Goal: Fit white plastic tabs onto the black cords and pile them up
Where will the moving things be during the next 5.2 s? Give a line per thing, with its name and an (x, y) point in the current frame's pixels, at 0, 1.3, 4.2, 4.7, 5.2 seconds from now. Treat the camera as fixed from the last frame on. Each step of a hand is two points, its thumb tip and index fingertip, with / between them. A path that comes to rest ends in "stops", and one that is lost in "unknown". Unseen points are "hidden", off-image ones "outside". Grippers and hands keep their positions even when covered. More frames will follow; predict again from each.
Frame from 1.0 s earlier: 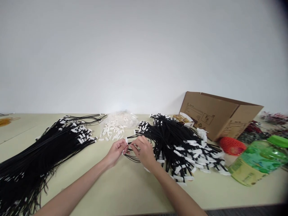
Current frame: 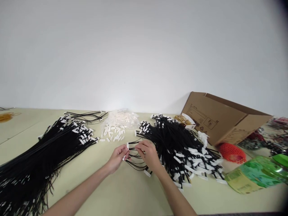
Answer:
black cord bundle with white tab: hidden hidden (28, 127) (45, 44) (121, 180)
black cord bundle with white tab: hidden hidden (30, 128) (50, 46) (126, 180)
left hand: (129, 148)/(128, 154) (133, 157)/(133, 160) (39, 102)/(41, 104) outside (121, 146)/(120, 145)
right hand: (138, 148)/(135, 150) (130, 154)/(133, 154) unknown

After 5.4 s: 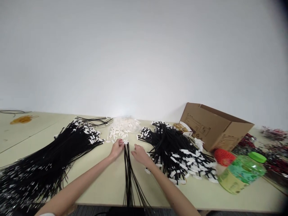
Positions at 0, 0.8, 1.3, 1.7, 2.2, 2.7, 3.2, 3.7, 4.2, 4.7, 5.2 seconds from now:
black cord bundle with white tab: (126, 173) (123, 164) (78, 125) (102, 176) (95, 177) (98, 161) stops
black cord bundle with white tab: (131, 173) (142, 176) (138, 180) (135, 176) (137, 176) (135, 176) (127, 172) (127, 174) (125, 176) (130, 176) (132, 177)
small white plastic tab: hidden hidden hidden hidden hidden hidden hidden hidden (132, 143) (135, 146) (133, 149)
left hand: (125, 144)/(124, 141) (115, 129)/(116, 128) (94, 92)/(99, 86) (109, 151)/(108, 146) (106, 160)/(109, 150) (127, 151)/(129, 147) (132, 150)/(134, 147) (132, 149)/(132, 150) (130, 149)/(131, 150) (128, 145)/(131, 147) (130, 147)/(132, 150)
right hand: (133, 151)/(133, 149) (135, 153)/(131, 148) (135, 153)/(133, 155) (134, 153)/(133, 156) (138, 150)/(135, 149) (134, 152)/(132, 145) (134, 148)/(130, 146) (129, 141)/(125, 139) (133, 144)/(131, 144) (137, 146)/(135, 146) (135, 146)/(134, 146)

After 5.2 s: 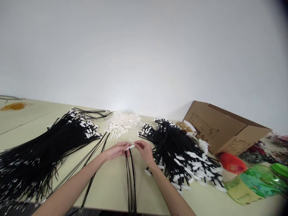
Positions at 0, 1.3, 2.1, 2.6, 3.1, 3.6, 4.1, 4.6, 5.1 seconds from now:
black cord bundle with white tab: (130, 178) (132, 177) (132, 178) (133, 177) (133, 170) (132, 167) stops
small white plastic tab: (132, 146) (131, 144) (132, 145) (134, 147) (133, 144) (130, 141) stops
right hand: (135, 144)/(134, 144) (134, 151)/(133, 151) (134, 151)/(132, 151) (138, 148)/(134, 148) (165, 135)/(161, 133) (142, 148)/(140, 150) (141, 148)/(139, 149) (139, 150)/(138, 153) (140, 148)/(140, 152)

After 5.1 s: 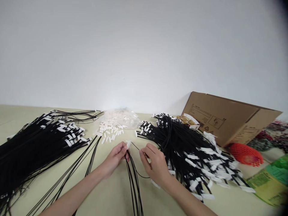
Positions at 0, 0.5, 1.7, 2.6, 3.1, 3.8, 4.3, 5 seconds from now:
black cord bundle with white tab: (134, 181) (134, 186) (134, 188) (136, 194) stops
small white plastic tab: (128, 145) (134, 150) (134, 150) (134, 149) (130, 146) stops
left hand: (128, 146)/(127, 153) (133, 152)/(132, 160) (133, 151)/(132, 160) (133, 151)/(131, 158) (130, 148)/(128, 154) (131, 149)/(129, 156) stops
right hand: (142, 152)/(141, 158) (141, 154)/(140, 159) (136, 163)/(132, 163) (138, 159)/(132, 160) (176, 129)/(172, 125) (145, 151)/(146, 158) stops

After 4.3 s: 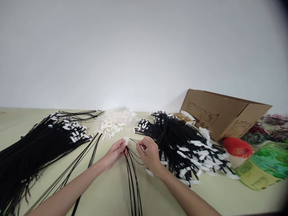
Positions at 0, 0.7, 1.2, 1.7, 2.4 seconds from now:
right hand: (139, 143)/(141, 150) (139, 143)/(139, 149) (136, 146)/(136, 149) (136, 145)/(135, 146) (132, 151)/(127, 151)

